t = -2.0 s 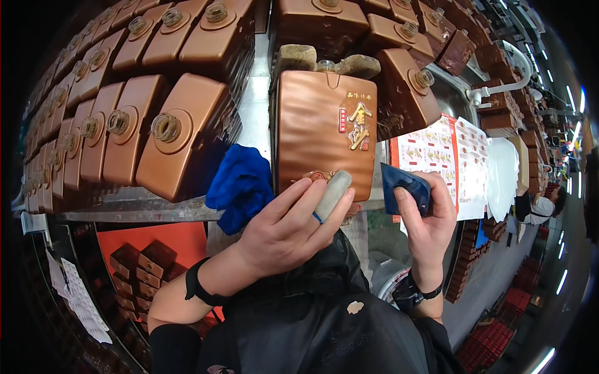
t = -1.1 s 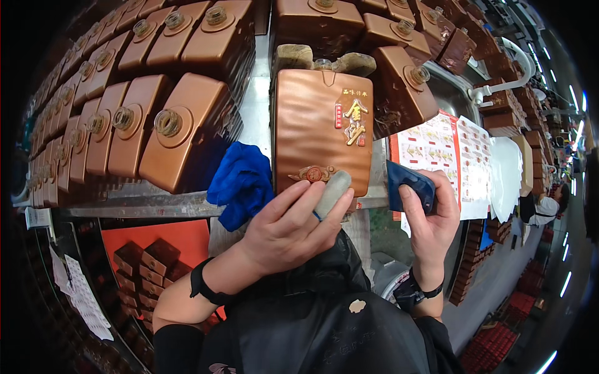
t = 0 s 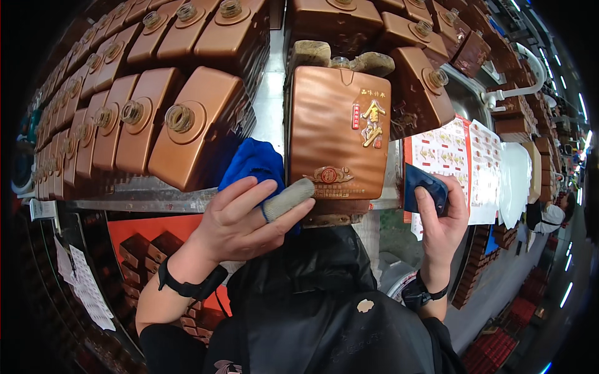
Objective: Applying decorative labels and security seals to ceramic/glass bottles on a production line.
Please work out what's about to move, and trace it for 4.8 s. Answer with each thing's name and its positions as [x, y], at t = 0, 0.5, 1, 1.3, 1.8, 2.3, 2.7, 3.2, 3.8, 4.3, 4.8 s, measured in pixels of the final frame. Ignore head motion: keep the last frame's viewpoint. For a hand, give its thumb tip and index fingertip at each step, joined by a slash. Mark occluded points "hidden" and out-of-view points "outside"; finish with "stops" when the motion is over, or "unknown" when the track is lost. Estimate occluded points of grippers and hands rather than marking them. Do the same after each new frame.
copper rectangular bottle: [340, 133] [340, 133] [340, 133] [340, 133] [340, 133] [340, 133] [340, 133] [340, 133] [340, 133] [352, 133] [169, 337]
dark blue squeegee card: [425, 191] [425, 192] [425, 197] [427, 196] [431, 193] [421, 187] [423, 171] [341, 228] [331, 239] [434, 197] [479, 186]
left hand: [280, 220]/[313, 203] [285, 216]/[314, 199] [287, 216]/[310, 190] [295, 216]/[312, 188] [328, 228]/[348, 207] [324, 218]/[344, 190] [295, 207]/[288, 164] [305, 203]/[289, 151] [307, 210]/[286, 137] [352, 110]/[324, 92] [179, 336]/[151, 321]
right hand: [416, 191]/[425, 181] [415, 192]/[425, 181] [416, 197]/[426, 186] [416, 197]/[427, 186] [423, 194]/[430, 185] [408, 187]/[421, 172] [410, 169]/[417, 154] [359, 230]/[337, 212] [349, 235]/[333, 217] [426, 198]/[432, 183] [485, 195]/[502, 158]

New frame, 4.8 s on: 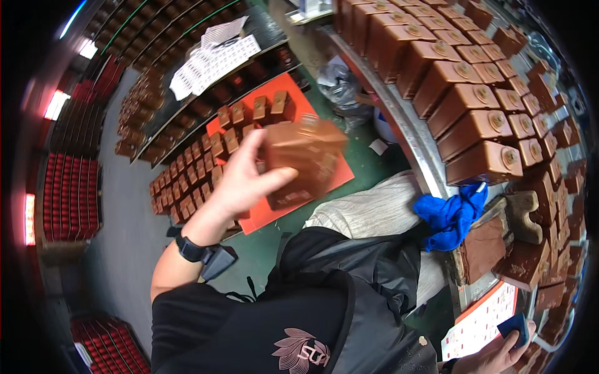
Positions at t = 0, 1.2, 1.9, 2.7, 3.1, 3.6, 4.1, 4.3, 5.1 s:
copper rectangular bottle: [301, 164] [247, 205] [246, 203] hidden hidden hidden hidden hidden hidden
copper rectangular bottle: hidden hidden hidden [570, 205] [569, 214] hidden [512, 285] [497, 246] [491, 224]
dark blue squeegee card: [514, 329] [521, 292] hidden [572, 231] [569, 225] hidden [522, 335] [488, 327] outside
left hand: [290, 175]/[283, 138] [256, 213]/[238, 218] [272, 224]/[272, 227] [349, 194]/[350, 197] [377, 168]/[379, 171] [492, 188]/[492, 200] [521, 261]/[513, 270] [503, 227]/[500, 221] [494, 196]/[495, 177]
right hand: [514, 334]/[532, 326] [526, 301]/[533, 286] [546, 316]/[552, 304] [575, 213]/[577, 229] [568, 210]/[568, 224] unknown

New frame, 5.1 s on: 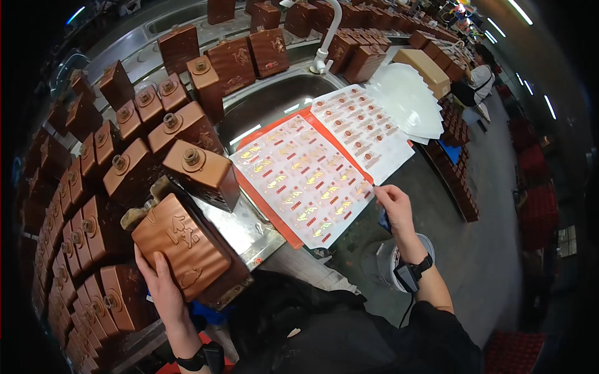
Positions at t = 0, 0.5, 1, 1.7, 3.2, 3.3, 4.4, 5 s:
copper rectangular bottle: [181, 246] [182, 244] [184, 246] [194, 243] stops
dark blue squeegee card: [385, 220] [374, 221] [364, 155] [303, 78] [210, 208] [210, 208] [208, 211] [226, 239]
gold character decal: [361, 190] [361, 192] [319, 141] [260, 75] [185, 234] stops
left hand: [154, 254]/[140, 240] [165, 263]/[147, 249] [171, 258]/[150, 242] [180, 250]/[149, 236] [190, 234]/[126, 218] [191, 235]/[126, 218] [185, 234]/[129, 215] [184, 234]/[128, 217]
right hand: [367, 191]/[365, 193] [365, 196]/[363, 198] [339, 135]/[335, 135] [270, 67]/[267, 66] [179, 211]/[176, 207] [179, 211]/[175, 208] [177, 214]/[175, 207] [197, 222]/[178, 213]

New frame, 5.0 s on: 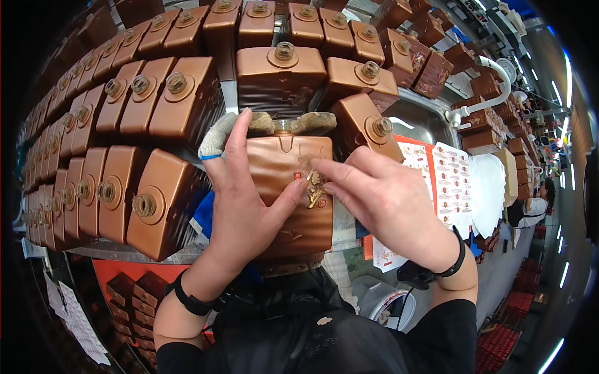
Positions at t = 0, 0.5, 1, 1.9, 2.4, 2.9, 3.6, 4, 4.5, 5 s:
dark blue squeegee card: [363, 227] [409, 223] [374, 186] [347, 226] [345, 229] [344, 229] [340, 255] [330, 254] hidden hidden
gold character decal: [314, 187] [316, 181] [316, 181] [312, 179] [310, 177] [308, 173] [311, 177] stops
left hand: [298, 182]/[246, 115] [310, 217]/[299, 169] [313, 228]/[305, 182] [295, 171]/[281, 121] [295, 172]/[282, 127] [299, 195]/[285, 127] [298, 169]/[280, 125] [300, 168]/[283, 126] [305, 157]/[288, 124] [308, 152]/[290, 124]
right hand: [335, 187]/[323, 163] [399, 178]/[378, 170] [372, 202]/[379, 164] [357, 209]/[344, 203] [355, 213]/[343, 207] [355, 213]/[342, 207] [335, 232]/[328, 204] [321, 238]/[324, 198] [314, 244]/[321, 197] [312, 242]/[321, 197]

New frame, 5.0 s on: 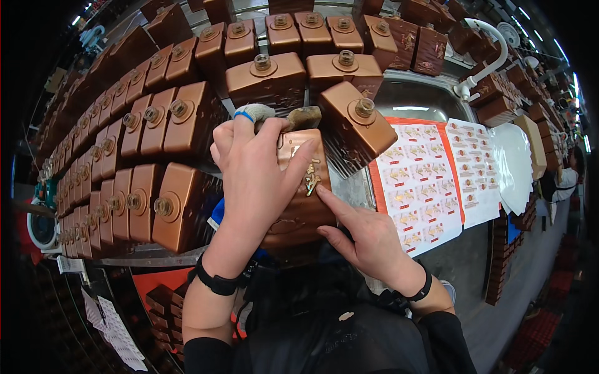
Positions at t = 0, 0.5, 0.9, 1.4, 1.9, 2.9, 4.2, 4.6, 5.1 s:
dark blue squeegee card: hidden hidden [364, 244] [365, 247] [367, 247] [309, 215] [320, 194] [363, 240] [380, 237]
left hand: [304, 147]/[283, 125] [303, 145]/[282, 127] [293, 186]/[295, 165] [312, 234]/[333, 212] [314, 228]/[331, 197] [304, 240]/[304, 224] [277, 203]/[272, 160] [302, 233]/[325, 201] [307, 229]/[321, 187]
right hand: [322, 232]/[322, 186] [323, 231]/[321, 186] [352, 223]/[357, 176] [359, 223]/[360, 183] [362, 220]/[361, 184] [327, 211]/[311, 196] [340, 209]/[320, 197] [367, 247]/[365, 231] [376, 245]/[383, 228]

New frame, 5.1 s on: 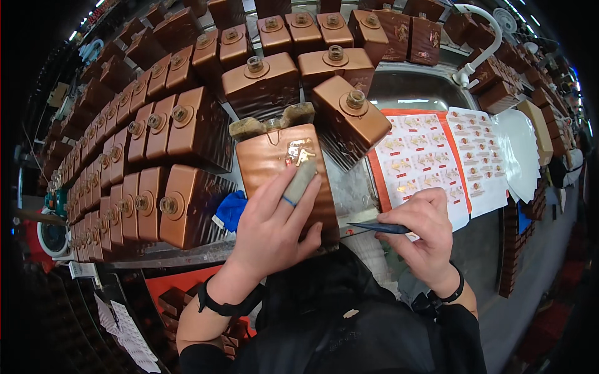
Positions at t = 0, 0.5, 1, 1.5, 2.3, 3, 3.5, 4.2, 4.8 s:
dark blue squeegee card: [380, 227] [301, 166] [298, 209] [366, 232] [511, 208] [477, 205] [489, 224] [500, 236] [439, 101]
blue cloth: [231, 210] [231, 210] [231, 210] [251, 233] [282, 183] [285, 163] [304, 172] [330, 186] [242, 230]
red emblem decal: hidden hidden hidden hidden [470, 188] [471, 188] [484, 198] [500, 214] [410, 84]
left hand: [309, 223]/[319, 180] [316, 219]/[282, 174] [299, 238]/[256, 197] [245, 236]/[242, 214] [284, 202]/[276, 162] [280, 182]/[284, 142] [289, 192]/[300, 148] [310, 206]/[329, 165] [223, 243]/[224, 213]
right hand: [377, 236]/[382, 218] [311, 169]/[314, 152] [318, 207]/[307, 196] [373, 240]/[370, 222] [514, 203]/[515, 197] [473, 184]/[480, 192] [491, 201]/[487, 212] [503, 209]/[500, 210] [422, 90]/[422, 93]

